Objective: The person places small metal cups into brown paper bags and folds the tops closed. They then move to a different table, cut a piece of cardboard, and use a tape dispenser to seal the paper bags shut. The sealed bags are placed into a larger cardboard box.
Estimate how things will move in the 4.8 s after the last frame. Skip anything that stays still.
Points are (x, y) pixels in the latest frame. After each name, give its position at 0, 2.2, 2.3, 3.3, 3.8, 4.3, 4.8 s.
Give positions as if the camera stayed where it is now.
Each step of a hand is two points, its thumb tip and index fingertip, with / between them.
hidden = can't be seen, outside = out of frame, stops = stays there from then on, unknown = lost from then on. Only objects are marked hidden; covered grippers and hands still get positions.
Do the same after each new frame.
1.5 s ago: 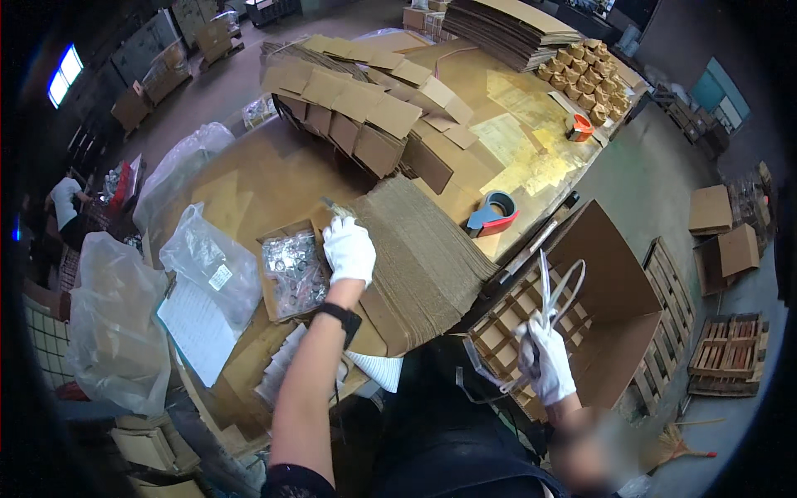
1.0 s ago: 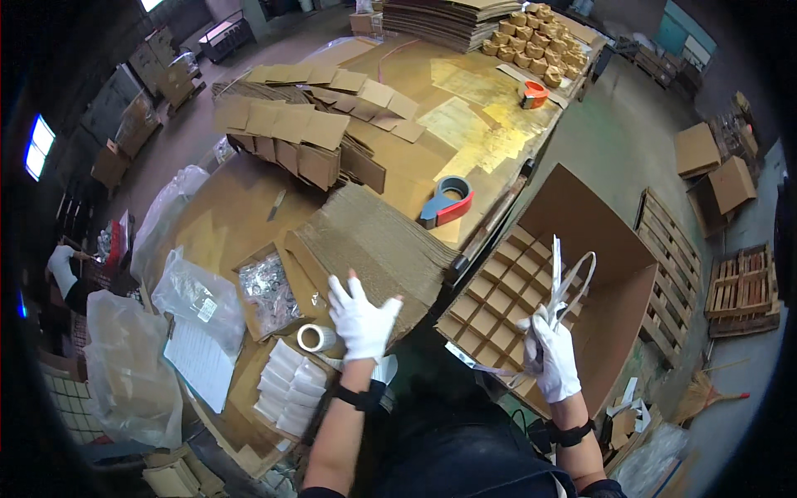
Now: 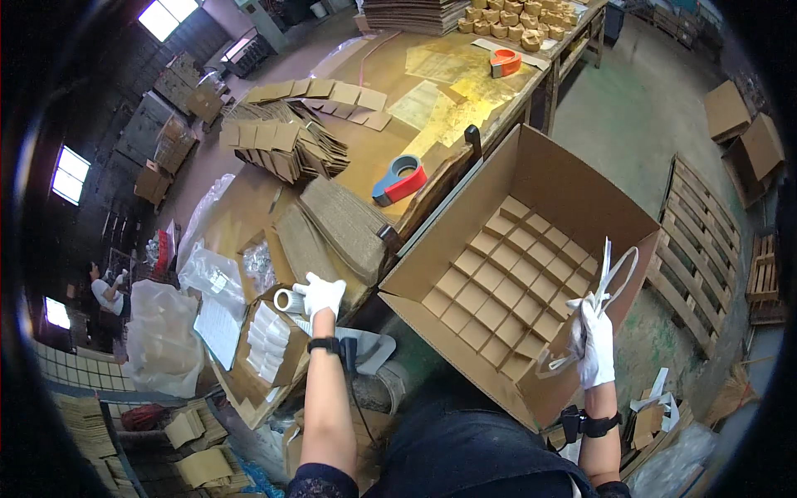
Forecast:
bunch of white plastic straps: (595, 303) (688, 444) (686, 447) outside hidden hidden hidden
stack of corrugated cardboard strips: (303, 247) (763, 274) (766, 279) (767, 335) (765, 319) (737, 289) (701, 200)
left hand: (341, 284)/(303, 273) (760, 281)/(767, 259) (759, 289)/(771, 265) unknown
right hand: (587, 299)/(572, 306) (695, 442)/(695, 440) (694, 445)/(694, 442) (671, 488)/(665, 494) (746, 364)/(737, 362) (740, 286)/(729, 278) (701, 191)/(686, 190)

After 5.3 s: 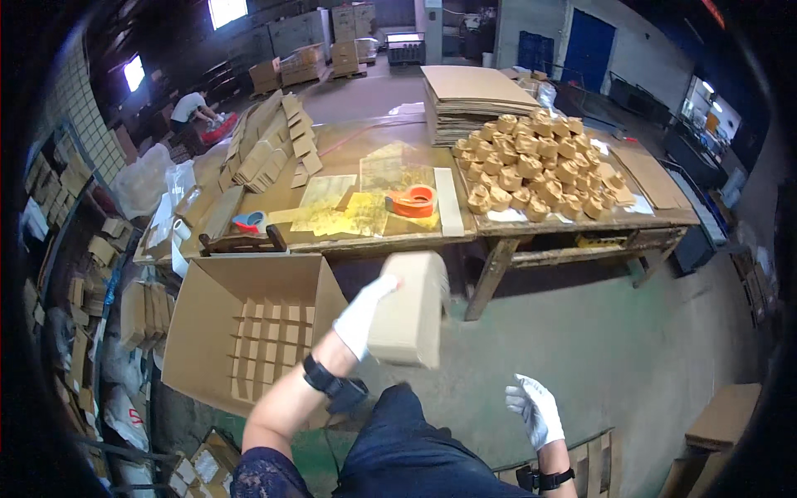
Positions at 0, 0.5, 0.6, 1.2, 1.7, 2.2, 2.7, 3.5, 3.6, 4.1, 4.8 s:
stack of corrugated cardboard strips: (408, 308) (347, 178) (343, 198) (342, 191) (342, 191) (342, 191) (342, 191) (342, 191) (342, 191) (350, 205) (350, 194)
blue and red tape dispenser: (250, 223) (250, 223) (250, 223) (249, 221) (235, 232) (242, 216) stops
orange tape dispenser: (412, 202) (412, 202) (412, 202) (415, 215) (419, 190) (468, 154) (449, 169) stops
corrugated cardboard strip: (448, 202) (448, 202) (448, 202) (448, 202) (448, 202) (448, 202) (407, 207) (339, 200) (340, 200) (345, 212) (391, 195)
cup wrapped in brown paper: (479, 199) (479, 199) (479, 199) (479, 199) (479, 199) (479, 199) (479, 199) (479, 199) (479, 199) (479, 199) (461, 189)
left hand: (397, 278)/(412, 281) (336, 187)/(343, 191) (336, 205)/(343, 208) (262, 227)/(260, 231) (239, 239)/(236, 245) (448, 207)/(438, 194) (414, 230)/(398, 213) (344, 219)/(328, 207) (342, 216)/(325, 201) (342, 214)/(339, 215) (405, 223)/(396, 214)
right hand: (526, 382)/(516, 378) (457, 238)/(459, 240) (437, 227)/(442, 224) (415, 234)/(425, 221) (420, 207)/(435, 200) (468, 166)/(470, 165) (447, 181)/(462, 181) (444, 194)/(455, 185) (445, 193)/(456, 184) (481, 198)/(482, 186) (459, 196)/(465, 189)

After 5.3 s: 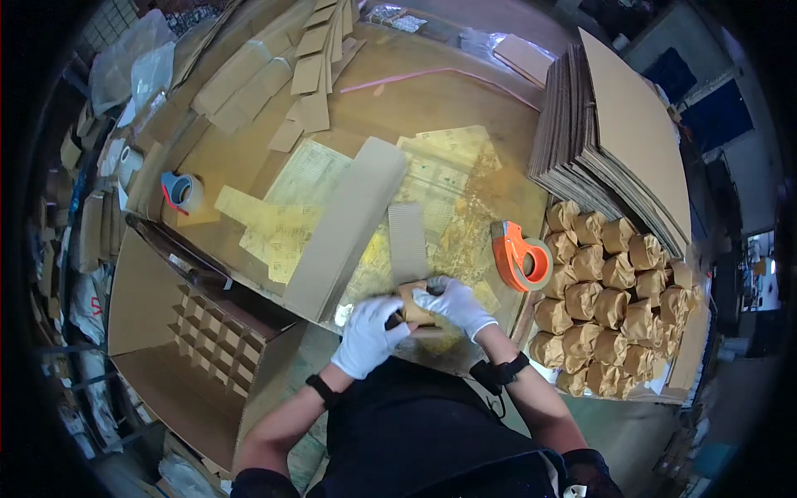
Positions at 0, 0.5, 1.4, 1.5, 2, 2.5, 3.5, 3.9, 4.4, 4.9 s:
orange tape dispenser: (521, 259) (521, 259) (521, 259) (521, 259) (489, 308) (457, 315) (511, 283) stops
corrugated cardboard strip: (408, 259) (403, 255) (430, 286) (434, 288) (436, 290) (407, 279) (421, 168) (439, 188) stops
corrugated cardboard strip: hidden hidden hidden hidden hidden hidden hidden (336, 208) (410, 244) (408, 249)
cup wrapped in brown paper: (415, 303) (408, 273) (434, 284) (434, 284) (435, 285) (408, 276) (423, 163) (440, 172) stops
cup wrapped in brown paper: (653, 284) (653, 284) (653, 284) (653, 284) (653, 284) (653, 284) (653, 284) (653, 284) (631, 284) (408, 297)
left hand: (408, 330)/(411, 316) (394, 265)/(394, 255) (433, 311)/(426, 260) (438, 307)/(431, 262) (435, 315)/(435, 261) (411, 301)/(406, 260) (431, 193)/(433, 153) (305, 295)/(293, 252) (414, 324)/(403, 297) (404, 325)/(414, 317)
right hand: (412, 292)/(425, 287) (414, 245)/(432, 243) (441, 278)/(460, 290) (475, 266)/(499, 282) (495, 310)/(491, 317) (458, 314)/(471, 331) (569, 291)/(575, 293) (671, 304)/(686, 294) (633, 294)/(651, 267) (408, 291)/(419, 269)

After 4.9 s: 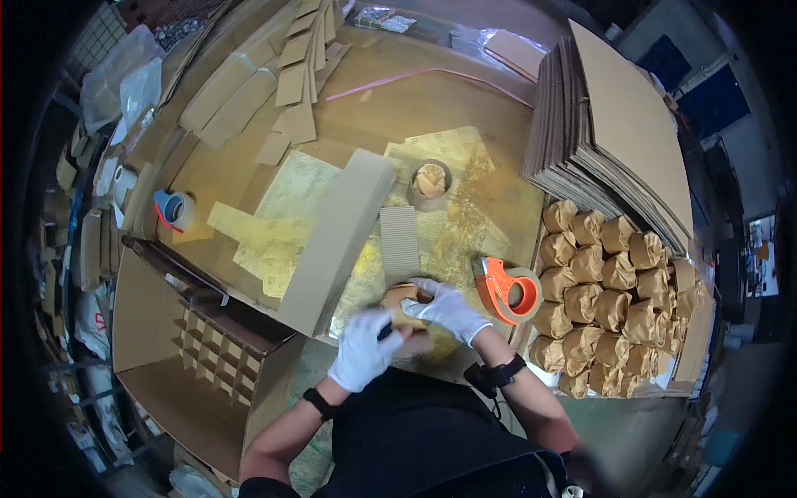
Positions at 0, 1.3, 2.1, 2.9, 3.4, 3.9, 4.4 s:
orange tape dispenser: (507, 290) (504, 281) (454, 321) (441, 335) (454, 347) (497, 298) (489, 306)
corrugated cardboard strip: (400, 259) (429, 300) (404, 293) (405, 299) (393, 309) (381, 343) (394, 329)
cup wrapped in brown paper: (403, 305) (422, 297) (397, 291) (398, 295) (390, 301) (377, 336) (385, 325)
left hand: (399, 336)/(408, 329) (430, 317)/(421, 271) (405, 307)/(404, 271) (410, 314)/(399, 283) (401, 320)/(384, 288) (387, 359)/(373, 326) (395, 341)/(394, 327)
right hand: (402, 301)/(413, 278) (480, 297)/(511, 306) (458, 323)/(464, 337) (437, 329)/(460, 340) (454, 349)/(475, 348) (480, 301)/(508, 307) (466, 323)/(486, 312)

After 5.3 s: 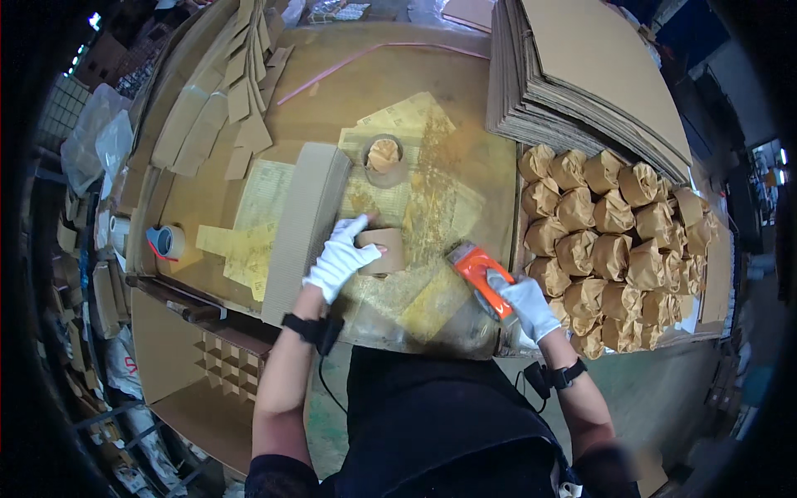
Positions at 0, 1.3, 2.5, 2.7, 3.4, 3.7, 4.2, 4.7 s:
orange tape dispenser: (484, 279) (439, 281) (496, 279) stops
corrugated cardboard strip: (381, 250) (394, 255) (415, 171) stops
corrugated cardboard strip: hidden hidden hidden hidden (355, 219) (377, 268) (373, 236) (384, 260)
cup wrapped in brown paper: (377, 250) (394, 249) (416, 154) stops
cup wrapped in brown paper: (638, 183) (638, 183) (638, 183) (634, 187) (582, 208) (404, 288) (379, 246) (383, 259)
left hand: (383, 253)/(369, 219) (403, 274)/(387, 240) (418, 384)/(423, 372) (426, 353)/(424, 345) (376, 306)/(360, 279) (390, 348)/(401, 332) (374, 253)/(356, 233) (379, 263)/(368, 239)
right hand: (490, 274)/(496, 293) (439, 273)/(462, 282) (635, 178)/(646, 187) (629, 162)/(653, 177) (586, 216)/(593, 175) (410, 287)/(409, 263) (381, 235)/(389, 227) (377, 236)/(398, 242)

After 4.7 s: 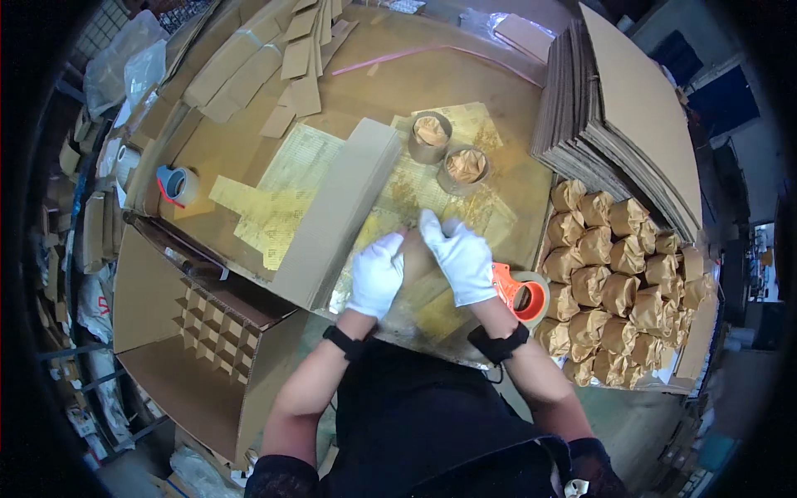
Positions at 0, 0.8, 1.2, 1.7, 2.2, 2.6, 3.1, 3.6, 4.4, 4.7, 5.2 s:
orange tape dispenser: (518, 294) (512, 290) (458, 292) (459, 290) (504, 295) stops
corrugated cardboard strip: (416, 254) (446, 277) (418, 259) (411, 275) (471, 212) (512, 181) stops
corrugated cardboard strip: hidden hidden hidden hidden hidden hidden (340, 195) (399, 254) (411, 264) (418, 267) (436, 270)
cup wrapped in brown paper: (415, 253) (442, 271) (416, 255) (412, 267) (473, 205) (519, 166) stops
cup wrapped in brown paper: (628, 217) (628, 217) (628, 217) (628, 217) (628, 217) (628, 217) (635, 209) (413, 284) (411, 254) (417, 261) (431, 262)
left hand: (408, 256)/(403, 230) (441, 299)/(440, 248) (424, 291)/(429, 238) (416, 298)/(400, 267) (466, 240)/(487, 200) (460, 217)/(474, 201) (319, 281)/(312, 234) (394, 346)/(410, 333) (401, 258)/(397, 230) (424, 277)/(406, 228) (437, 292)/(434, 241)
right hand: (416, 229)/(431, 239) (492, 312)/(523, 310) (461, 290)/(474, 306) (454, 283)/(474, 301) (491, 319)/(506, 312) (623, 227)/(637, 238) (626, 210)/(647, 199) (419, 275)/(422, 268) (406, 237)/(426, 228) (418, 246)/(428, 259) (487, 318)/(522, 318)

